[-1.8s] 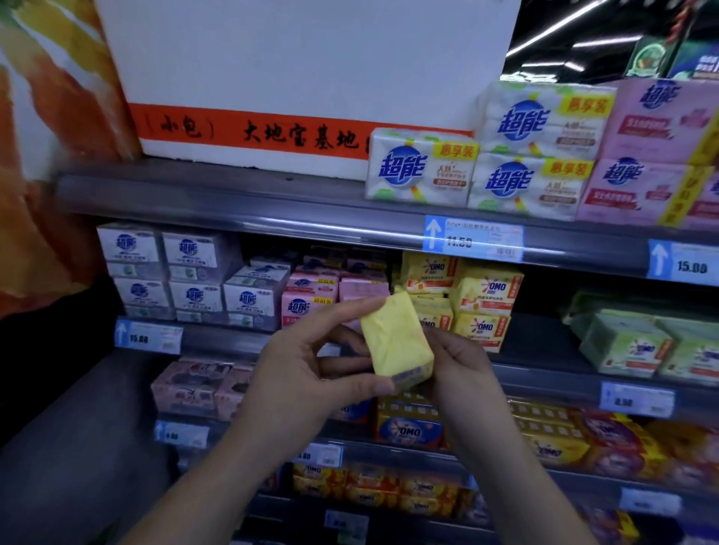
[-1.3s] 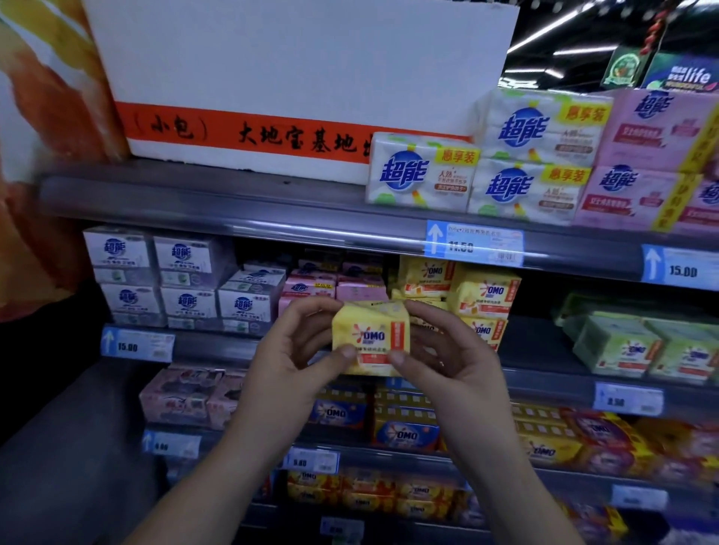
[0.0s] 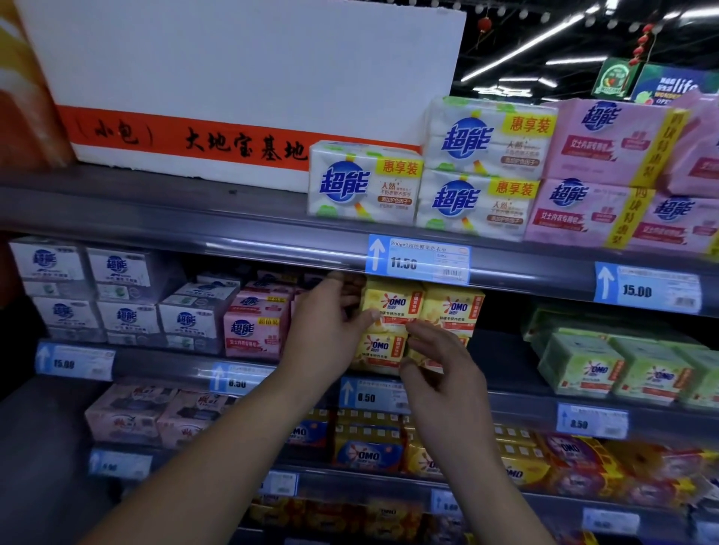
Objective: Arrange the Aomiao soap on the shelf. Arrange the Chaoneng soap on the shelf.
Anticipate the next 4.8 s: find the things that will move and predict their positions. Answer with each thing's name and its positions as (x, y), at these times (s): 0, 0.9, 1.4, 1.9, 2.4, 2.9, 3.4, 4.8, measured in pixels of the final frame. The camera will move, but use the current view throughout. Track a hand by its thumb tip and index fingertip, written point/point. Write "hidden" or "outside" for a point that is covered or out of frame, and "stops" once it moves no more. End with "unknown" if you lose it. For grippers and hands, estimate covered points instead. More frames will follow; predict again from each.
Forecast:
pink Chaoneng soap bar: hidden (316, 330) (291, 343) (259, 359) (253, 358) (214, 365) (250, 382) (299, 333)
left hand: (379, 310)/(371, 288) (309, 347)/(293, 297) (290, 335)/(276, 297) (259, 334)/(258, 338) (262, 365)/(255, 360) (277, 393)/(244, 322) (278, 352)/(289, 380) (303, 343)/(283, 340)
right hand: (403, 359)/(400, 322) (357, 368)/(357, 347) (316, 349)/(334, 338) (313, 341)/(322, 363) (316, 344)/(316, 321) (315, 341)/(300, 317) (320, 333)/(333, 351) (336, 378)/(333, 344)

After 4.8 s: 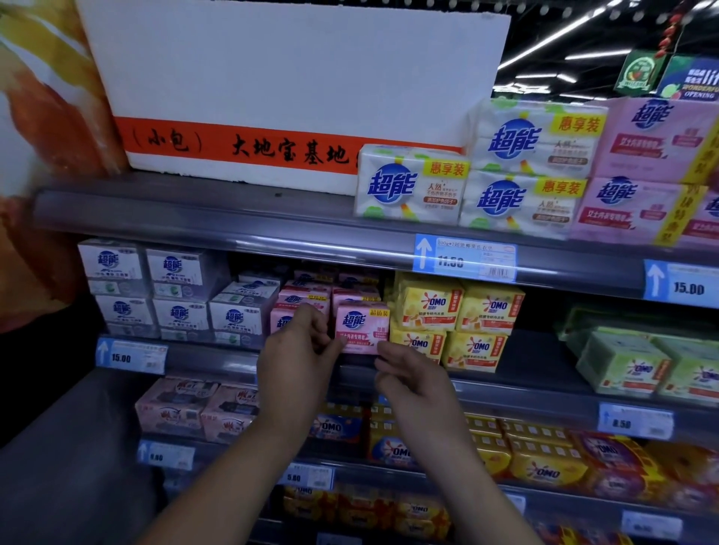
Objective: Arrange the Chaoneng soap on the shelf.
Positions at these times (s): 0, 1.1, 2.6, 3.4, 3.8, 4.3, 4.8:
pink Chaoneng soap bar: (362, 327) (345, 323) stops
pink Chaoneng soap bar: (292, 316) (292, 320) (314, 358) (328, 349) (321, 356) (281, 330) (266, 322)
left hand: (344, 340)/(327, 336) (291, 349)/(282, 319) (321, 358)/(304, 339) (291, 335)/(317, 320) (302, 354)/(305, 338) (274, 327)/(277, 307) (263, 332)/(266, 316)
right hand: (379, 374)/(374, 340) (342, 364)/(335, 346) (369, 357)/(375, 332) (392, 343)/(349, 339) (352, 376)/(364, 342) (313, 356)/(305, 323) (295, 361)/(299, 308)

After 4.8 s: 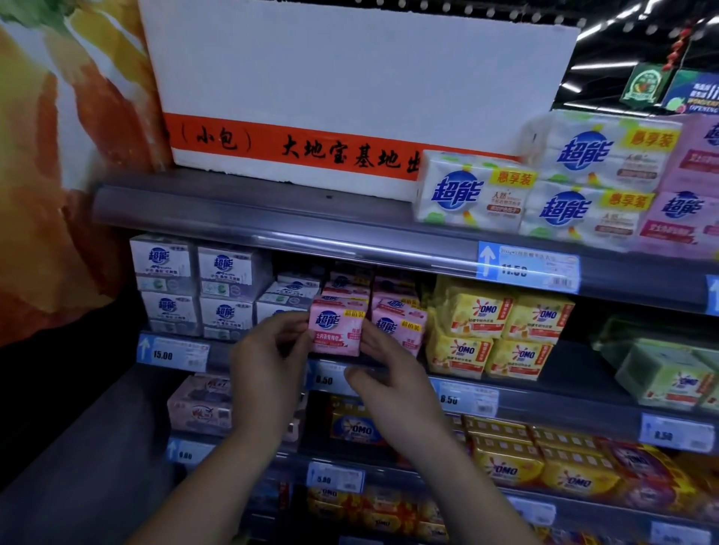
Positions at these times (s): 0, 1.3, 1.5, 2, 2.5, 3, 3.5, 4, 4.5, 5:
pink Chaoneng soap bar: (336, 326) (350, 313) stops
white and lavender Chaoneng soap pack: (280, 310) (278, 317) (275, 318) (273, 308) (282, 311) (329, 353) (366, 365) (362, 364) (364, 344) (358, 372)
left hand: (310, 333)/(314, 318) (253, 343)/(253, 320) (265, 347)/(255, 316) (265, 347)/(254, 322) (286, 341)/(274, 317) (298, 350)/(281, 329) (345, 358)/(334, 331) (353, 398)/(339, 313) (323, 359)/(324, 306) (298, 329)/(328, 306)
right hand: (348, 364)/(351, 311) (298, 334)/(305, 288) (288, 336)/(304, 289) (292, 338)/(308, 285) (313, 324)/(312, 305) (357, 340)/(353, 346) (389, 346)/(394, 359) (379, 400)/(390, 355) (397, 356)/(386, 325) (394, 329)/(358, 361)

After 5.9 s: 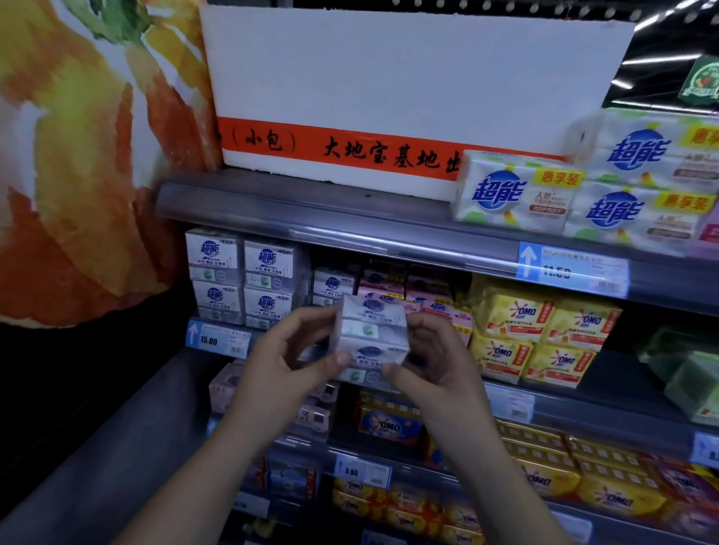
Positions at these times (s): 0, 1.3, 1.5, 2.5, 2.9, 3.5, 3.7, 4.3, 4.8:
white and lavender Chaoneng soap pack: (370, 340) (321, 308) (322, 301) stops
white and lavender Chaoneng soap pack: (272, 264) (272, 264) (272, 264) (300, 323) (379, 343) (393, 348) (390, 357) (403, 346) (378, 355)
left hand: (349, 356)/(341, 312) (313, 323)/(303, 318) (308, 318)/(301, 315) (304, 334)/(294, 288) (388, 384)/(373, 303) (366, 342)/(372, 320) (359, 354)/(378, 318) (362, 351)/(372, 307) (388, 388)/(343, 285)
right hand: (382, 368)/(397, 329) (344, 346)/(338, 322) (335, 338)/(327, 317) (311, 346)/(333, 319) (386, 379)/(405, 336) (422, 348)/(433, 347) (395, 378)/(436, 342) (442, 343)/(417, 337) (393, 405)/(417, 366)

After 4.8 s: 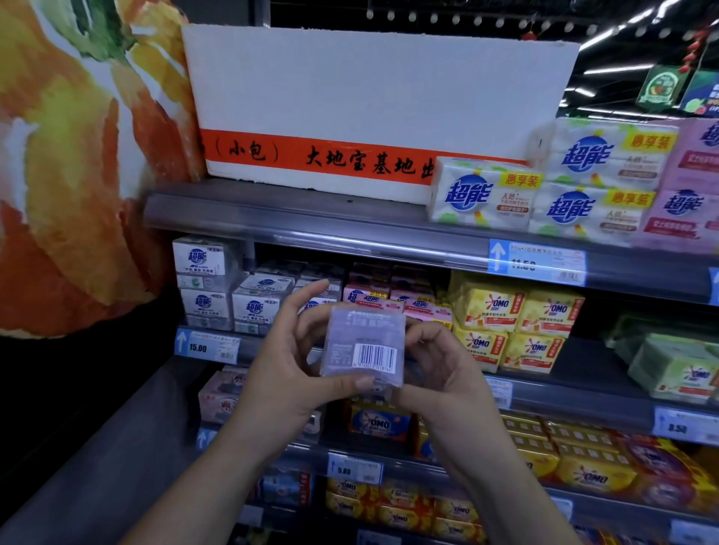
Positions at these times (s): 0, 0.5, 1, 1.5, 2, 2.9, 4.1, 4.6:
white and lavender Chaoneng soap pack: (364, 348) (322, 321) (308, 282) (309, 278) (311, 272) stops
white and lavender Chaoneng soap pack: (203, 263) (203, 263) (203, 263) (203, 263) (203, 263) (206, 273) (385, 325) (382, 328)
left hand: (375, 376)/(329, 284) (308, 320)/(302, 295) (297, 298)/(285, 267) (295, 294)/(284, 266) (297, 288)/(281, 277) (206, 294)/(179, 263) (403, 364)/(371, 281) (359, 318)/(339, 263)
right hand: (380, 394)/(401, 357) (341, 346)/(354, 310) (330, 299)/(334, 266) (323, 316)/(327, 275) (323, 306)/(336, 267) (214, 296)/(227, 260) (398, 357)/(396, 300) (399, 347)/(411, 286)

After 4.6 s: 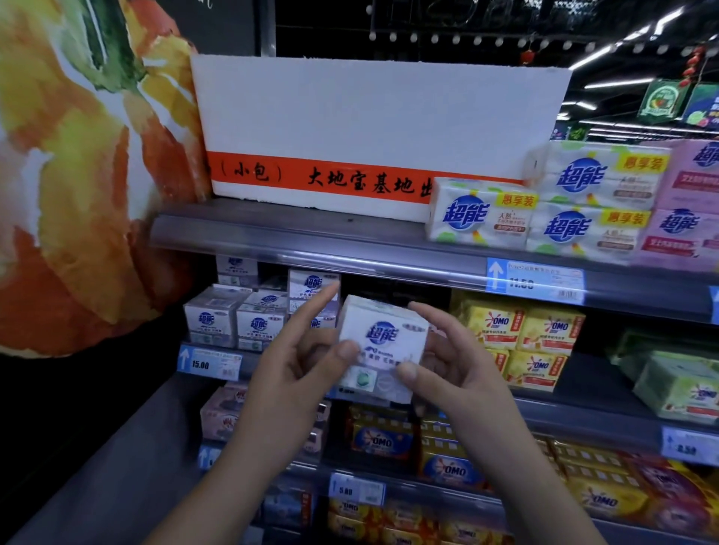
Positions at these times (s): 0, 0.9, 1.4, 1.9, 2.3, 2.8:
white and lavender Chaoneng soap pack: (380, 348) (353, 336) (277, 341) (233, 299) (243, 290) (260, 289)
left hand: (356, 339)/(338, 283) (331, 374)/(326, 302) (270, 363)/(262, 311) (229, 307)/(225, 284) (242, 292)/(241, 275) (257, 293)/(246, 280)
right hand: (397, 368)/(409, 305) (364, 372)/(376, 314) (297, 358)/(313, 320) (258, 326)/(266, 285) (265, 330)/(267, 285) (279, 341)/(281, 295)

